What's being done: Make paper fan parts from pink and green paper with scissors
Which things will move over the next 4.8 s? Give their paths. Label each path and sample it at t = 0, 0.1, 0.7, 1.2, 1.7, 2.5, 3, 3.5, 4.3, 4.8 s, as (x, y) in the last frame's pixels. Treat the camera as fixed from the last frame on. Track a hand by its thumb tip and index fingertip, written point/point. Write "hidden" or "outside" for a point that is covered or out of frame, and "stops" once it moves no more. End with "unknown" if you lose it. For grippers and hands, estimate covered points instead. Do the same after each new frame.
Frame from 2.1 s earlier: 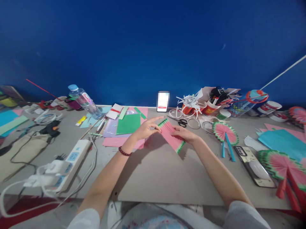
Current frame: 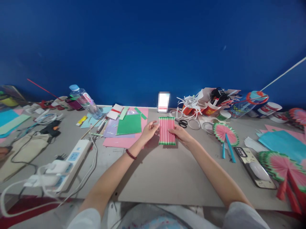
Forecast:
pleated pink paper with green edges: (167, 131) (168, 130) (148, 114) (136, 113) (134, 113) (123, 100) (128, 112) (132, 114) (134, 117) (134, 117)
pink paper sheet: (130, 139) (130, 139) (130, 139) (130, 139) (130, 139) (130, 139) (130, 139) (130, 139) (131, 137) (135, 135)
left hand: (159, 124)/(158, 121) (153, 120)/(152, 118) (141, 124)/(139, 119) (135, 116)/(129, 111) (130, 115)/(123, 110) (114, 106)/(112, 106) (123, 114)/(117, 106) (129, 119)/(130, 118) (132, 122)/(129, 114) (134, 127)/(133, 122)
right hand: (167, 130)/(166, 126) (168, 128)/(167, 126) (150, 114)/(151, 111) (141, 113)/(142, 114) (141, 150)/(139, 140) (138, 142)/(138, 134) (138, 134)/(138, 126) (142, 127)/(138, 122) (139, 141)/(140, 131) (144, 134)/(138, 134)

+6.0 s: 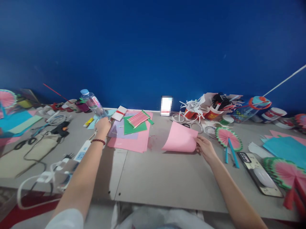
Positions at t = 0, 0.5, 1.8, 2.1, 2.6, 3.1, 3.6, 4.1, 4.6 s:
pink paper sheet: (181, 138) (183, 136) (164, 166) stops
light green paper strip: hidden hidden (163, 137) (165, 140) (164, 140) (158, 135) (154, 135) stops
black-handled scissors: (182, 126) (182, 126) (182, 126) (182, 126) (181, 126) (180, 129) (172, 144) (173, 148) (174, 147)
left hand: (110, 122)/(110, 122) (106, 116)/(105, 116) (167, 144)/(164, 148) (168, 147)/(164, 151) (167, 146)/(164, 148) (163, 140)/(161, 142) (161, 139)/(159, 141) stops
right hand: (193, 137)/(192, 137) (193, 139)/(194, 135) (166, 141)/(165, 142) (165, 135)/(165, 136) (186, 128)/(184, 126) (183, 132)/(183, 131) (171, 148)/(173, 149) (172, 151)/(175, 152) (173, 150)/(176, 152)

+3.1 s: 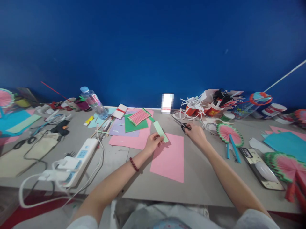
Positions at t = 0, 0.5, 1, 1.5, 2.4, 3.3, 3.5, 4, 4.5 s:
black-handled scissors: (182, 125) (175, 140) (176, 144) (177, 143) (175, 145) stops
right hand: (185, 129)/(185, 128) (174, 144)/(175, 145) (174, 147)/(178, 149) (176, 146)/(178, 148) (173, 149)/(177, 149) stops

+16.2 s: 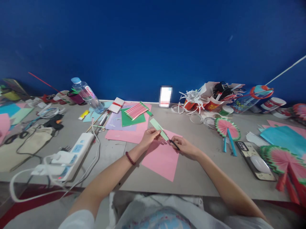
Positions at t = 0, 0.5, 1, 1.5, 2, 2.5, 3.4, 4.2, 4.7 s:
light green paper strip: (159, 129) (161, 132) (161, 132) (161, 132) (161, 132) (161, 132) (160, 133) (162, 135) (162, 135)

